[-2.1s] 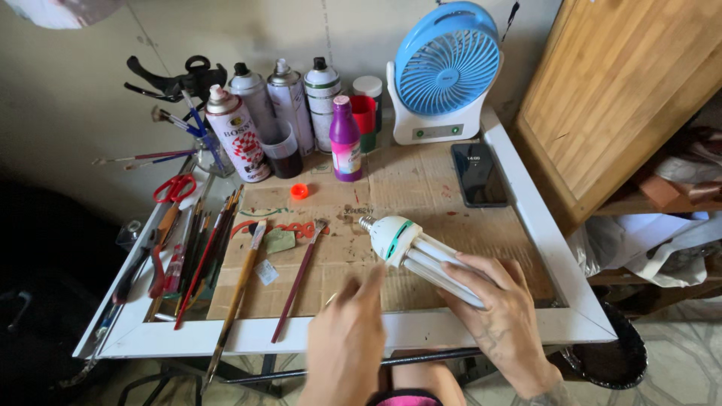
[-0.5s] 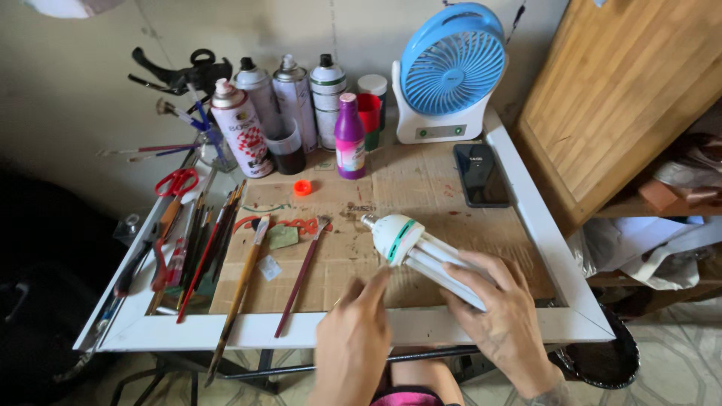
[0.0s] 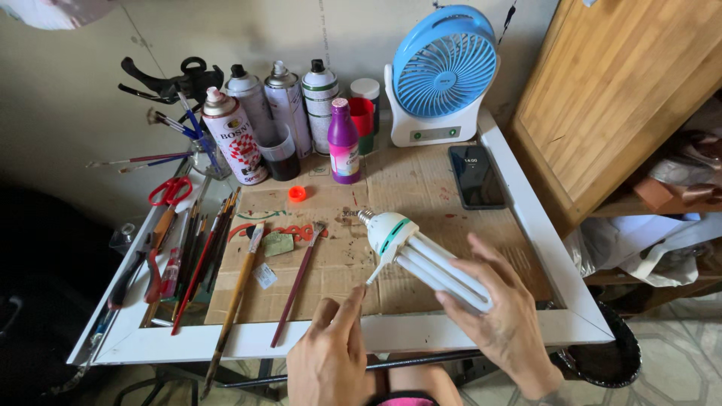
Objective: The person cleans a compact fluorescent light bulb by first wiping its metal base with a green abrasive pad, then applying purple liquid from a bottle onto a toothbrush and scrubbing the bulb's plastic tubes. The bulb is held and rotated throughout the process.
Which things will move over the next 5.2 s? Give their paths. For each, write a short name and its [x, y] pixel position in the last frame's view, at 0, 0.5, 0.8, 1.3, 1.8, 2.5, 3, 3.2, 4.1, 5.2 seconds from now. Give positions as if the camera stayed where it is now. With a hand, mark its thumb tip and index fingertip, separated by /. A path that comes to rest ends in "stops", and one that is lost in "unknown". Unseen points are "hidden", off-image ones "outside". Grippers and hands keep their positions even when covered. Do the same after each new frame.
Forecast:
red and white toothbrush: [370, 280] [380, 267] [385, 256] [387, 260] [375, 272] [386, 250] [387, 251] [372, 275] [371, 277] [384, 252]
left hand: [355, 320]/[362, 283] [363, 302]/[373, 266] [368, 299]/[376, 261] [366, 307]/[374, 263] [360, 308]/[368, 273] [373, 286]/[377, 258] [372, 289]/[378, 256] [355, 315]/[364, 276] [354, 317]/[363, 278] [369, 290]/[372, 263]
right hand: [440, 300]/[453, 263] [442, 301]/[449, 265] [444, 307]/[443, 274] [443, 305]/[440, 273] [441, 307]/[438, 275] [445, 310]/[438, 279] [440, 307]/[436, 286] [440, 308]/[439, 275] [446, 307]/[442, 279] [442, 306]/[434, 289]

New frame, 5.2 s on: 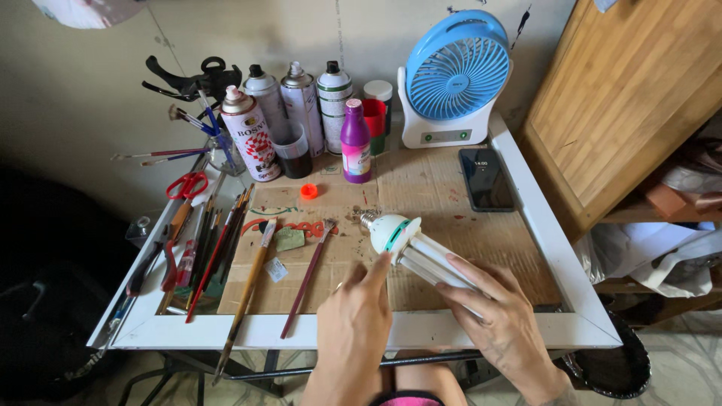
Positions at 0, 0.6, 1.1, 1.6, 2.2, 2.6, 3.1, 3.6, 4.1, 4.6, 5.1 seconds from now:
red and white toothbrush: [394, 249] [381, 268] [383, 269] [382, 270] [396, 254] [372, 286] [368, 280] [378, 272] [385, 265] [378, 268] [369, 284]
left hand: [378, 286]/[381, 260] [363, 316]/[370, 277] [367, 305]/[374, 275] [365, 306]/[374, 269] [379, 292]/[385, 260] [353, 329]/[361, 290] [353, 323]/[361, 278] [363, 308]/[368, 274] [370, 293]/[377, 268] [365, 295]/[371, 270] [352, 315]/[358, 284]
right hand: [450, 305]/[442, 287] [452, 302]/[444, 281] [450, 301]/[444, 277] [453, 303]/[443, 274] [450, 306]/[438, 282] [448, 304]/[451, 258] [448, 301]/[455, 255] [448, 302]/[453, 257] [454, 306]/[450, 263] [447, 304]/[444, 267] [445, 301]/[441, 270]

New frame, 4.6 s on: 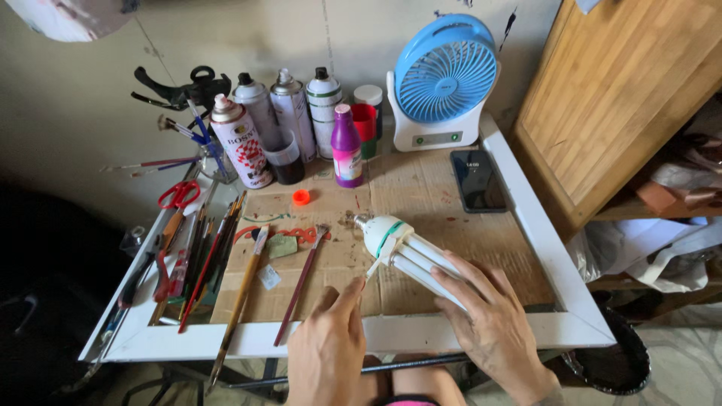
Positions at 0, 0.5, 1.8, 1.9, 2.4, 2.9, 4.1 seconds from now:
red and white toothbrush: [370, 273] [361, 289] [382, 277] [391, 263] [389, 270] [381, 281] [394, 251]
left hand: [357, 300]/[363, 275] [345, 321]/[351, 290] [363, 312]/[370, 284] [379, 294]/[386, 266] [376, 302]/[382, 271] [361, 331]/[370, 285] [376, 294]/[385, 257]
right hand: [440, 307]/[436, 270] [438, 304]/[434, 273] [454, 306]/[440, 278] [454, 308]/[440, 279] [452, 307]/[437, 286] [450, 301]/[458, 261] [446, 305]/[428, 274]

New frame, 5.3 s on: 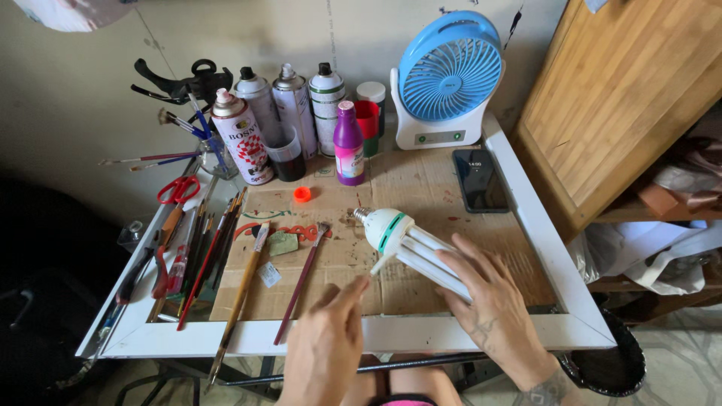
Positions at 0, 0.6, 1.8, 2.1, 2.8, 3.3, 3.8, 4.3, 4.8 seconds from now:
red and white toothbrush: [375, 271] [379, 273] [382, 263] [383, 260] [361, 275] [387, 247] [377, 262] [398, 267] [441, 302]
left hand: [355, 303]/[364, 279] [361, 316]/[369, 277] [366, 309]/[376, 266] [365, 298]/[374, 265] [346, 306]/[352, 278] [371, 290]/[382, 253] [359, 296]/[366, 270] [382, 311]/[395, 278] [405, 337]/[426, 291]
right hand: [445, 293]/[443, 252] [440, 291]/[440, 249] [441, 299]/[423, 271] [447, 302]/[422, 274] [444, 292]/[427, 268] [445, 292]/[426, 268] [445, 303]/[459, 255] [444, 300]/[468, 240] [439, 305]/[469, 243]

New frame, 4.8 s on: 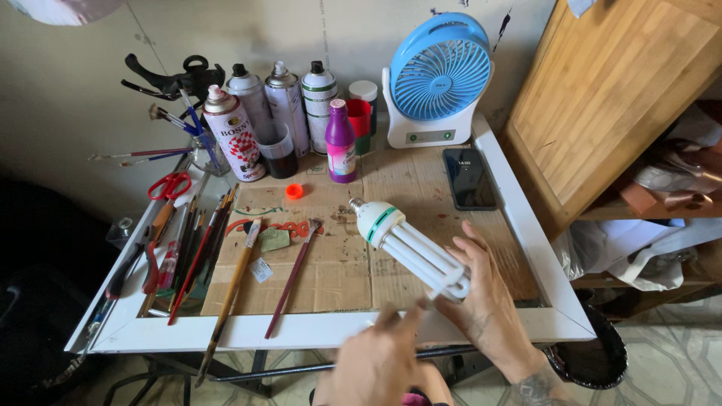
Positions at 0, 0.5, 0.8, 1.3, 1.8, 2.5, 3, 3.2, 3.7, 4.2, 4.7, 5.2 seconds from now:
red and white toothbrush: [430, 297] [427, 287] [434, 296] [425, 296] [390, 260] stops
left hand: [395, 331]/[416, 286] [398, 314]/[409, 289] [398, 329]/[414, 296] [397, 326]/[412, 297] [370, 304]/[382, 270] [377, 300]/[387, 261] [376, 298]/[388, 262] [374, 299]/[387, 262] [374, 298]/[387, 260] [375, 297]/[387, 262] [381, 284]/[386, 266] [380, 285]/[386, 266]
right hand: [429, 299]/[458, 239] [433, 300]/[458, 239] [428, 300]/[461, 240] [432, 295]/[462, 239] [435, 292]/[446, 257] [444, 290]/[459, 262] [444, 290]/[456, 258] [446, 292]/[459, 259] [447, 289]/[460, 259] [445, 289]/[451, 245] [468, 261]/[455, 257] [469, 267]/[454, 251]

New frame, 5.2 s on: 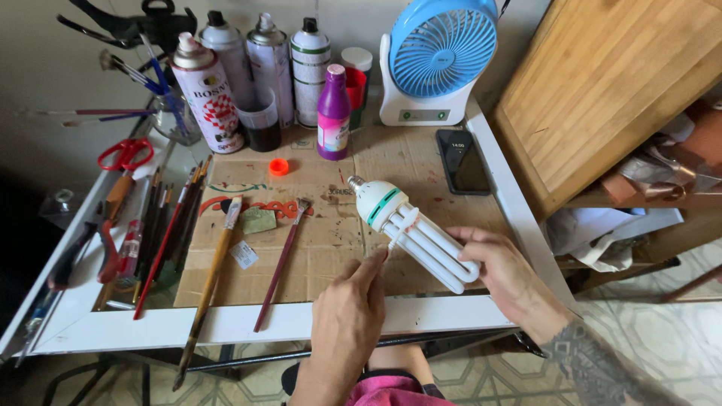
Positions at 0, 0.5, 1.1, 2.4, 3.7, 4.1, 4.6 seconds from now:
red and white toothbrush: [391, 245] [393, 248] [394, 247] [326, 232] [318, 255] stops
orange-handled knife: [116, 195] [116, 195] [116, 195] [116, 195] [104, 158] [86, 130] [183, 201]
left hand: [378, 272]/[384, 252] [379, 278]/[387, 250] [381, 276]/[387, 250] [317, 271]/[315, 251] [105, 166]/[91, 187] [86, 151]/[83, 163] [170, 217]/[182, 195]
right hand: [463, 252]/[446, 236] [455, 242]/[444, 231] [459, 244]/[445, 232] [435, 256]/[439, 232] [428, 266]/[449, 232] stops

